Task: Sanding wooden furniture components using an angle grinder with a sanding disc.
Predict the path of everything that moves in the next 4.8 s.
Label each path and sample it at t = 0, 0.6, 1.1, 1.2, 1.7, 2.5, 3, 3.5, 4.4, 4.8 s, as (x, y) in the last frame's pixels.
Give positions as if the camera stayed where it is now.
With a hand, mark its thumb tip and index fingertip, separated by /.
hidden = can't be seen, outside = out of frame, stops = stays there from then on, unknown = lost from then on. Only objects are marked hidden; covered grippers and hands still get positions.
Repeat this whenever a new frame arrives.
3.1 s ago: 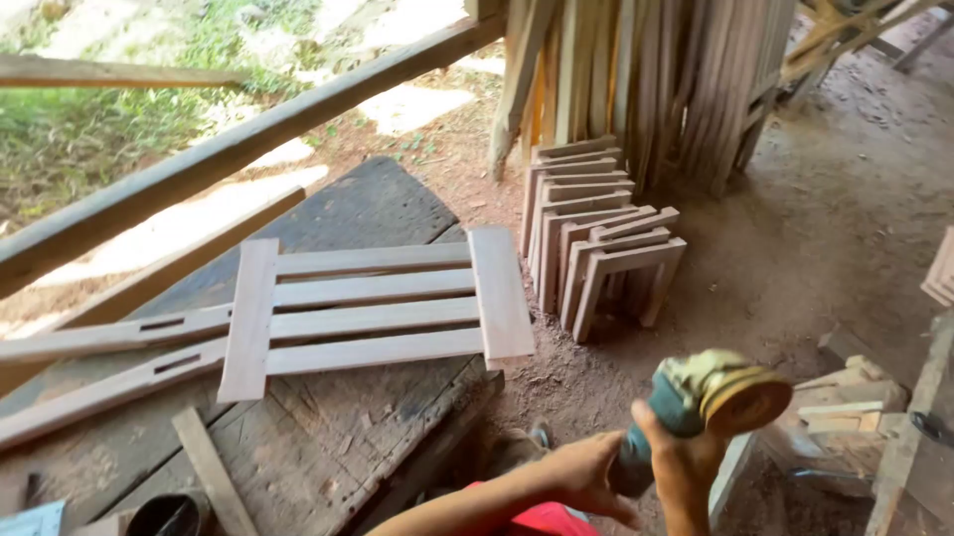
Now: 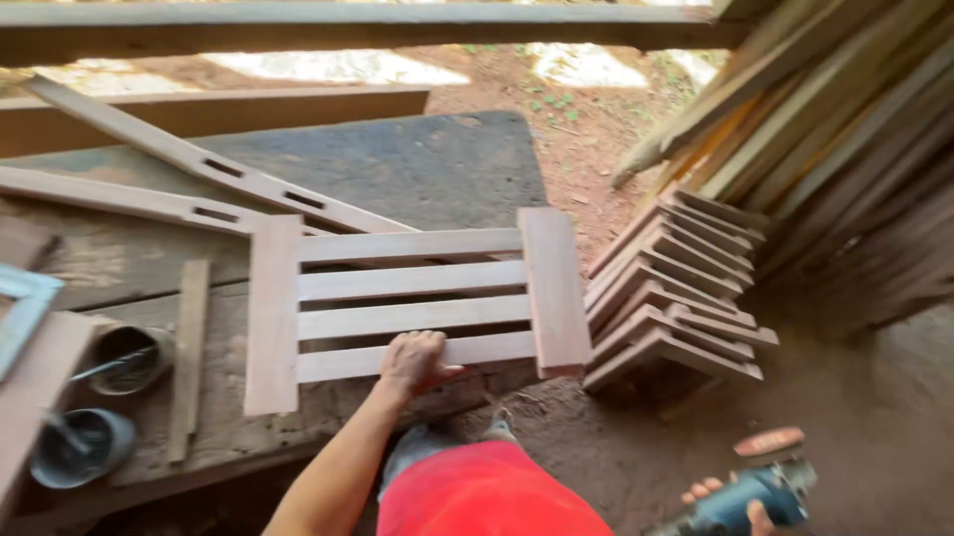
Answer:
teal angle grinder with sanding disc: hidden (717, 447) (597, 439) (589, 428) (578, 426) (582, 418) (588, 414) (603, 412) (611, 411) (588, 418)
slatted wooden chair panel: (417, 301) (428, 314) (435, 319) stops
left hand: (459, 366)/(437, 344) (447, 374)/(414, 342) (595, 473)/(593, 481) (600, 458)/(601, 456) (577, 442)/(590, 441) (581, 433)/(594, 433) (595, 422)/(583, 424) (611, 422)/(606, 426) (621, 420)/(615, 430) (598, 427)/(586, 434)

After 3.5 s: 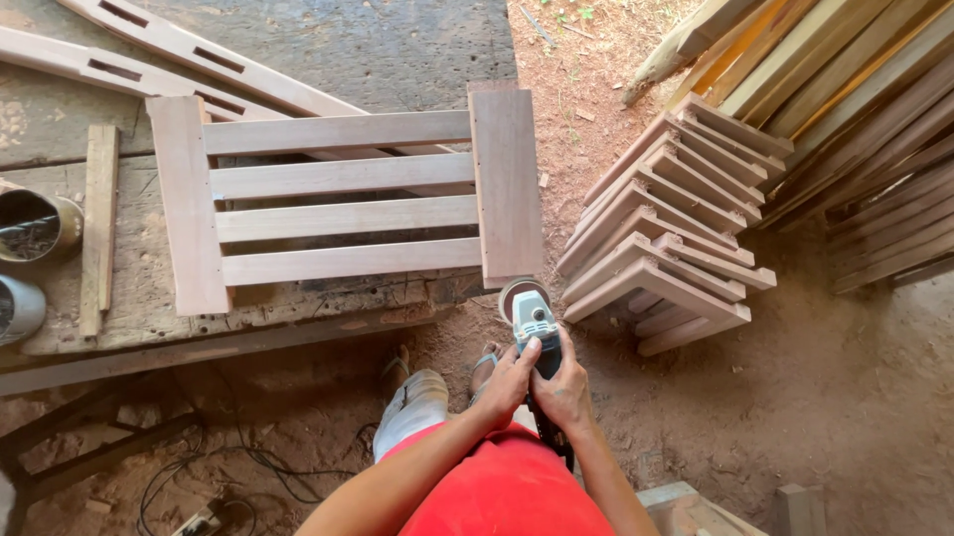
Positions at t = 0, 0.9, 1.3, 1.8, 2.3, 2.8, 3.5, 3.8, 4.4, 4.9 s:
teal angle grinder with sanding disc: (535, 329) (544, 328) (518, 332) (498, 339) (525, 335) (565, 333) (519, 333) (506, 335) (555, 332) (540, 335)
left hand: (541, 339)/(540, 344) (551, 338)/(548, 349) (524, 342)/(517, 350) (496, 356)/(511, 358) (528, 341)/(517, 349) (570, 344)/(565, 356) (528, 345)/(525, 350) (511, 345)/(512, 352) (564, 344)/(558, 355) (547, 346)/(543, 354)
right hand: (523, 357)/(554, 320) (534, 364)/(560, 329) (506, 366)/(532, 324) (497, 379)/(518, 332) (517, 370)/(541, 327) (554, 365)/(582, 333) (509, 368)/(537, 328) (497, 373)/(523, 329) (543, 365)/(575, 328) (529, 370)/(558, 333)

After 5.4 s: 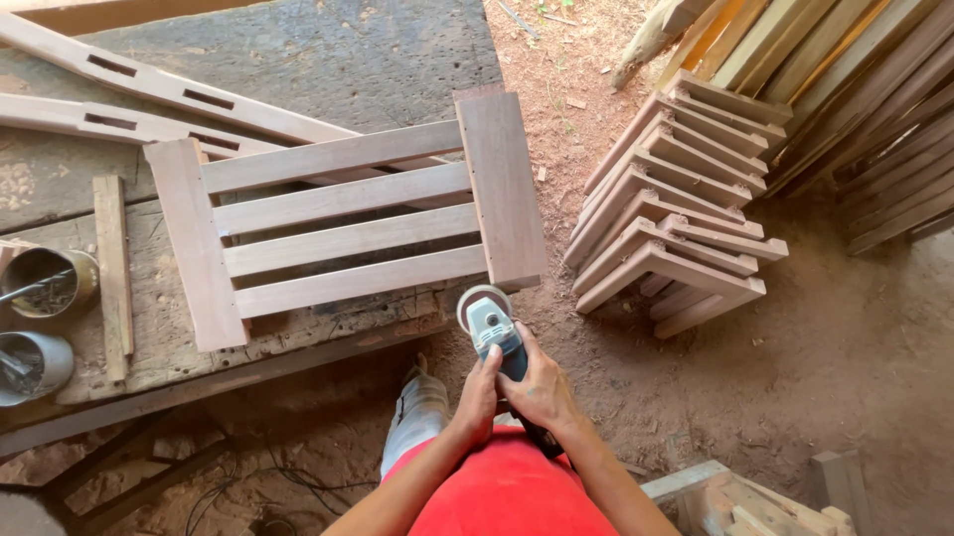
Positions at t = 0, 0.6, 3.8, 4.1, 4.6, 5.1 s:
teal angle grinder with sanding disc: (495, 335) (531, 327) hidden hidden hidden (614, 354)
slatted wooden chair panel: (347, 219) (347, 219) (278, 117) (285, 136) (348, 148) (362, 154)
left hand: (492, 351)/(512, 349) (533, 334)/(537, 339) (264, 154)/(267, 140) (278, 165)/(279, 149) (405, 207)/(387, 187) (405, 217)/(406, 203)
right hand: (495, 375)/(520, 323) (523, 367)/(549, 322) unknown

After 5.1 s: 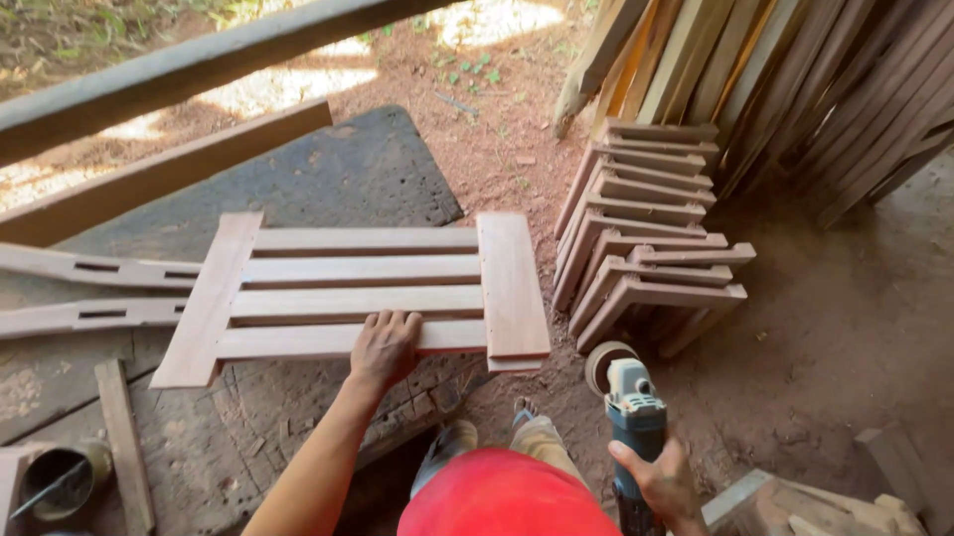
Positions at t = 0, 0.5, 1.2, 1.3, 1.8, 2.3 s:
teal angle grinder with sanding disc: (634, 408) (559, 431) (525, 427) (533, 426) (588, 438) (528, 422)
right hand: (617, 448)/(625, 430) (546, 479)/(578, 412) (512, 466)/(546, 409) (517, 466)/(549, 412) (565, 463)/(581, 449) (515, 460)/(551, 403)

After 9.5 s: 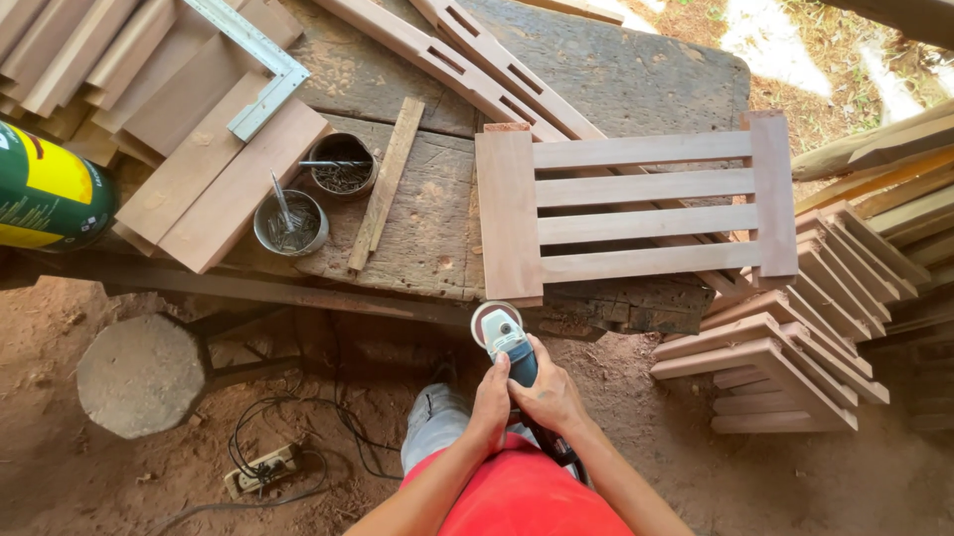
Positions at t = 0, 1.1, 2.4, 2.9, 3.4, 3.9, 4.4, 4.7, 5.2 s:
teal angle grinder with sanding disc: (510, 345) (535, 339) (529, 342) (511, 343) (516, 347) (537, 346) (563, 346) (557, 349) (511, 358)
left hand: (499, 359)/(523, 363) (534, 342)/(540, 357) (532, 345)/(540, 359) (512, 343)/(523, 357) (511, 349)/(523, 361) (535, 347)/(540, 361) (557, 350)/(560, 365) (557, 353)/(553, 364) (510, 356)/(515, 362)
right hand: (510, 382)/(530, 336) (522, 373)/(549, 333) (521, 375)/(547, 336) (502, 375)/(527, 332) (502, 380)/(530, 337) (524, 377)/(552, 338) (548, 374)/(578, 339) (543, 380)/(573, 343) (505, 396)/(531, 348)

